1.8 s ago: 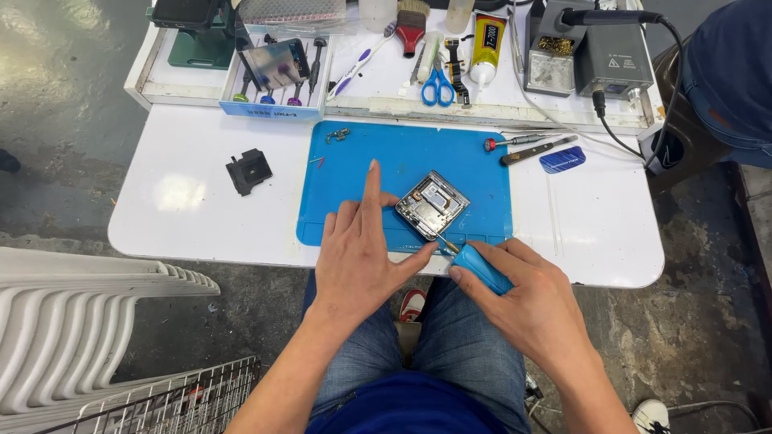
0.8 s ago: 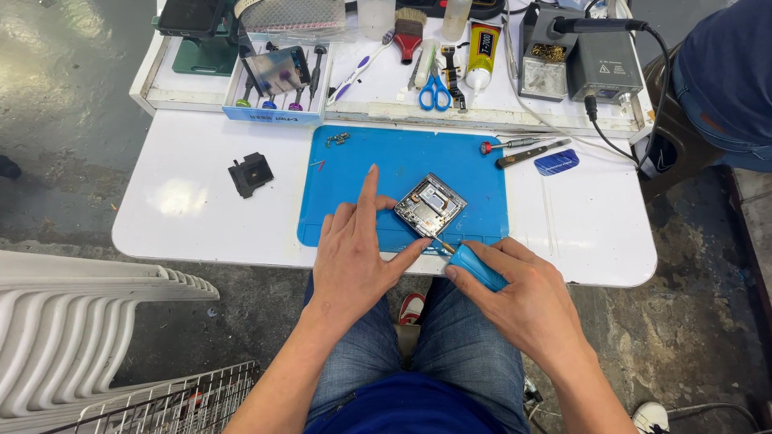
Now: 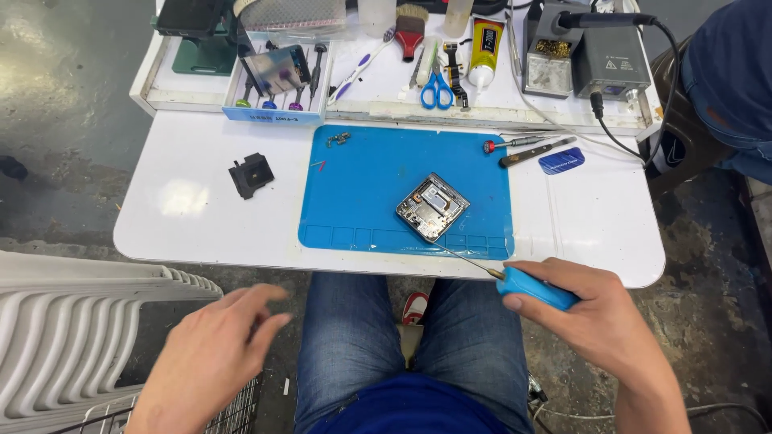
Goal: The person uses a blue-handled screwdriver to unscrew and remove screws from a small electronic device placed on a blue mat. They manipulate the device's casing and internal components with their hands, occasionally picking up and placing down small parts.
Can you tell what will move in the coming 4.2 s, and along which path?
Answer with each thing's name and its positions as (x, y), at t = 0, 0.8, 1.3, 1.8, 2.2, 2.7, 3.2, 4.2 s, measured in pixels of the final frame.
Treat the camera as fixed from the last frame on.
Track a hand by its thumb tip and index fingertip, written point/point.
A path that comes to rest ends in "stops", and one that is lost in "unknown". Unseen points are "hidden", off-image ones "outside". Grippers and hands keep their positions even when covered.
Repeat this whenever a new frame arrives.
blue-handled screwdriver: (526, 285) (515, 244) (528, 235) (516, 235) (484, 234) stops
left hand: (285, 320)/(283, 300) (334, 226)/(337, 236) (455, 238)/(419, 177) (414, 242)/(416, 147) (447, 244)/(396, 188) stops
right hand: (514, 303)/(508, 264) (496, 246)/(507, 235) (514, 243)/(515, 235) (506, 241)/(509, 233) (466, 235)/(483, 224) stops

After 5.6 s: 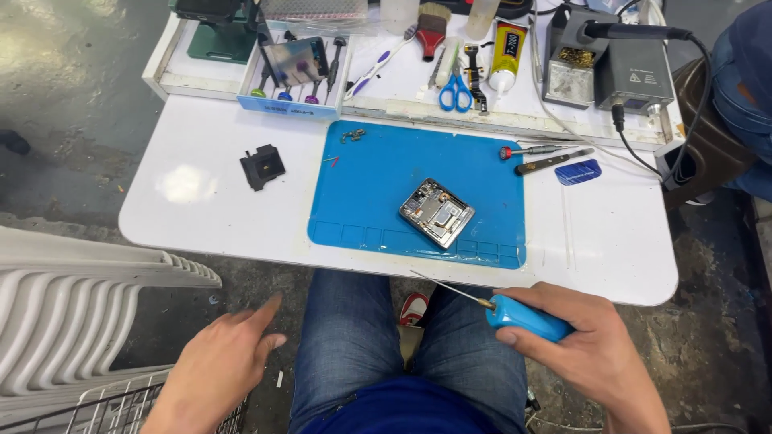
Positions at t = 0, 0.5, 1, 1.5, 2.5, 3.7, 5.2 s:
blue-handled screwdriver: (516, 315) (425, 360) (410, 378) (424, 383) (489, 244) stops
left hand: (280, 340)/(277, 296) (357, 308)/(374, 296) (351, 306)/(361, 313) (262, 301)/(277, 302) (431, 260)/(388, 190) (458, 248)/(403, 168) (457, 248)/(404, 168)
right hand: (503, 333)/(498, 295) (433, 362)/(409, 356) (418, 371)/(386, 372) (434, 369)/(395, 382) (473, 251)/(480, 234) stops

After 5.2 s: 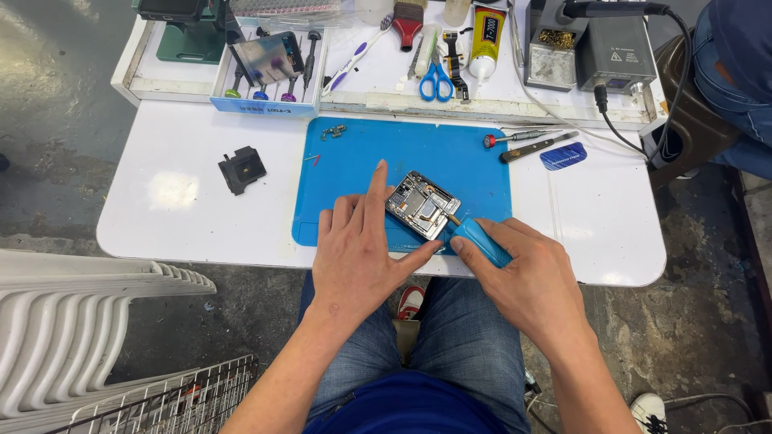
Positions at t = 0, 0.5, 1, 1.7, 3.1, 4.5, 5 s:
blue-handled screwdriver: (476, 236) (477, 236) (481, 251) (488, 322) (479, 240) stops
left hand: (442, 243)/(383, 166) (442, 244)/(382, 167) (405, 229)/(382, 174) (202, 319)/(226, 336) (442, 244)/(375, 173) stops
right hand: (462, 241)/(462, 227) (462, 242)/(462, 225) (463, 262)/(463, 232) (475, 345)/(462, 299) (463, 248)/(475, 222) stops

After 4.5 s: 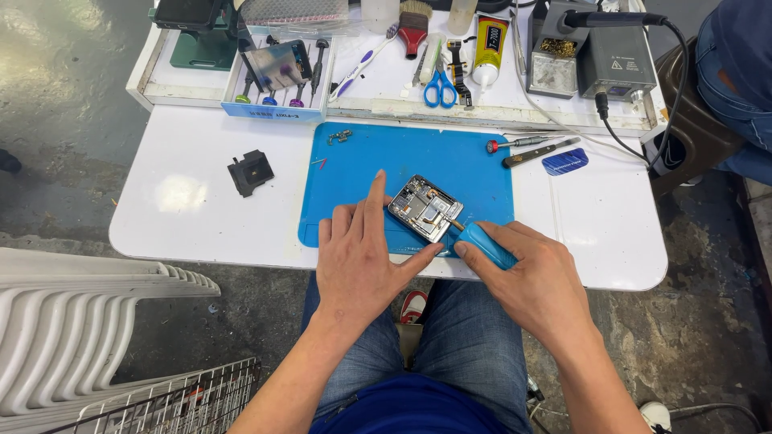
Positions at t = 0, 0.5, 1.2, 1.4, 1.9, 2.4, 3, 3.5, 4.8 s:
blue-handled screwdriver: (480, 241) (481, 239) (482, 237) (483, 237) (486, 258) (498, 273) (481, 244) stops
left hand: (443, 245)/(381, 176) (442, 246)/(382, 176) (443, 246)/(382, 176) (442, 246)/(381, 176) (398, 231)/(388, 196) (276, 259)/(285, 273) (441, 255)/(385, 178) (446, 242)/(379, 173) (444, 244)/(381, 174)
right hand: (464, 247)/(472, 226) (464, 244)/(472, 224) (463, 243)/(471, 223) (465, 241)/(473, 221) (468, 273)/(466, 236) (480, 289)/(480, 253) (463, 251)/(475, 225) stops

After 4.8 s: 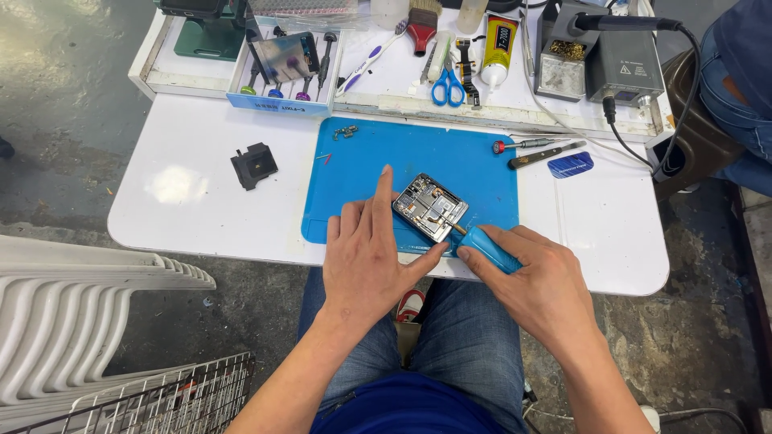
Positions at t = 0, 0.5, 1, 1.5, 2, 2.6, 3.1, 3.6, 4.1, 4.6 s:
left hand: (449, 244)/(388, 171) (448, 243)/(387, 171) (448, 243)/(387, 172) (449, 244)/(387, 171) (449, 244)/(388, 172) (411, 204)/(399, 179) (379, 184)/(361, 220) (433, 248)/(381, 173) (446, 245)/(376, 167) (445, 243)/(374, 165)
right hand: (469, 253)/(476, 229) (469, 252)/(476, 229) (469, 253)/(475, 227) (468, 252)/(474, 226) (470, 250)/(477, 227) (474, 239)/(490, 228) (479, 240)/(493, 230) (469, 256)/(472, 234) stops

